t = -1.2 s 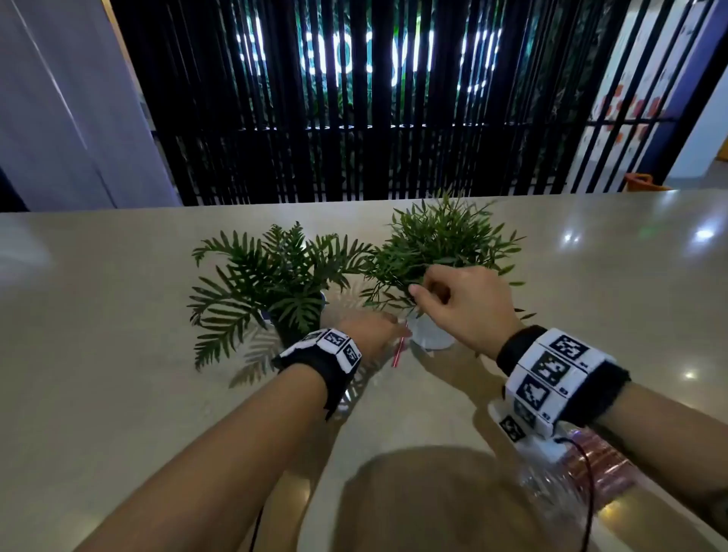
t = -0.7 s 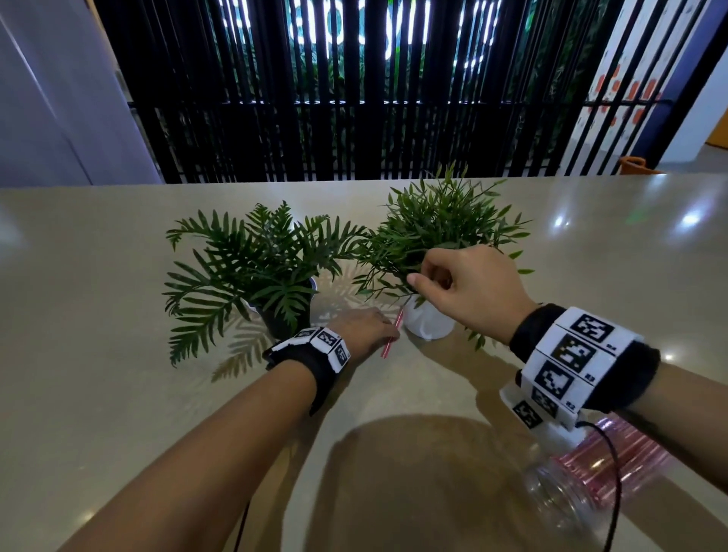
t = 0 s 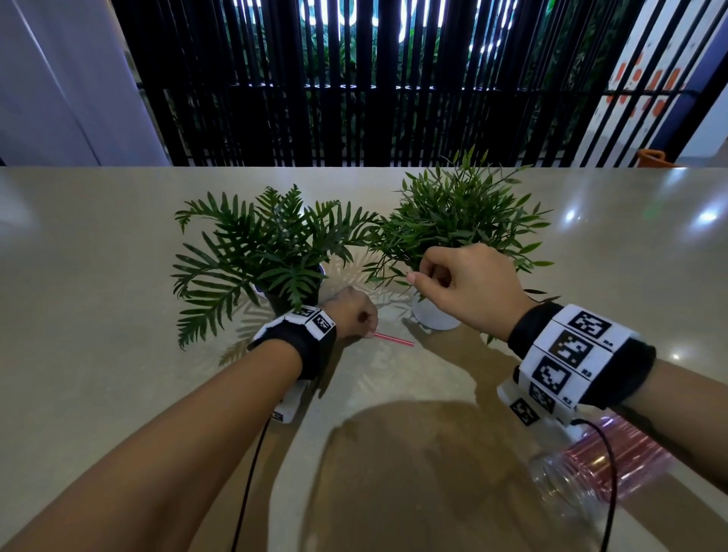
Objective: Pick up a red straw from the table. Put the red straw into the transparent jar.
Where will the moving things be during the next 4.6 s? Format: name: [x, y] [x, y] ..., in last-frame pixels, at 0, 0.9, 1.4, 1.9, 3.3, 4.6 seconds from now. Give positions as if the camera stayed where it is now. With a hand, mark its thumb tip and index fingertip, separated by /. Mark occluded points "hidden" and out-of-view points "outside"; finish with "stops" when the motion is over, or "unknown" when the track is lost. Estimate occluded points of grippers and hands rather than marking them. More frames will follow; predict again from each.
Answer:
red striped straw: [391, 338] [416, 304] [467, 340] [606, 383] [664, 388] [535, 343]
transparent jar of red straws: [599, 466] [599, 466] [599, 466] [599, 466] [579, 435] [487, 372]
left hand: [367, 336]/[370, 332] [401, 302]/[383, 311] [459, 340]/[447, 318] [499, 391]/[515, 383] [530, 468]/[530, 378] [465, 439]/[413, 339]
right hand: [409, 271]/[428, 284] [410, 308]/[398, 298] [463, 342]/[472, 360] [649, 401]/[645, 407] [702, 394]/[683, 397] [556, 315]/[530, 316]

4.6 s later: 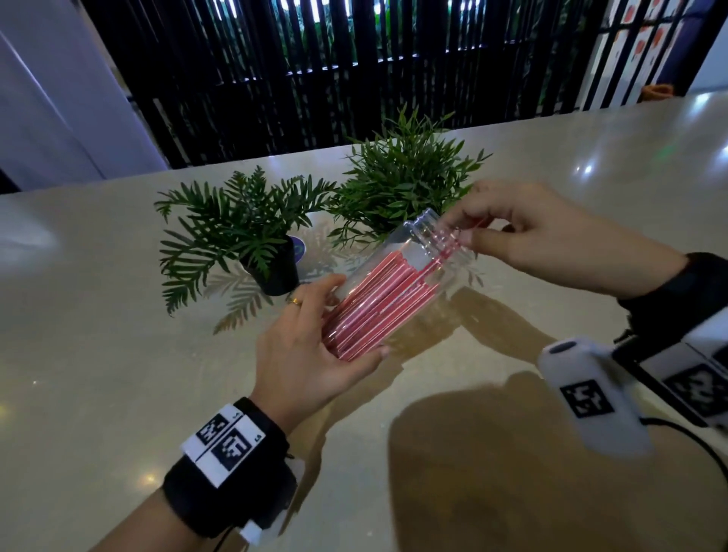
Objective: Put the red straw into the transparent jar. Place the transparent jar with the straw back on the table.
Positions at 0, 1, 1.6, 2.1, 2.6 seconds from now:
transparent jar of red straws: [390, 287] [346, 274] [321, 295] [321, 307] [318, 310]
left hand: [389, 349]/[345, 275] [368, 337]/[316, 273] [322, 315]/[304, 245] [325, 315]/[306, 269] [326, 330]/[306, 286]
right hand: [455, 236]/[432, 239] [387, 269]/[398, 243] [336, 332]/[349, 257] [332, 332]/[342, 265] [328, 339]/[340, 277]

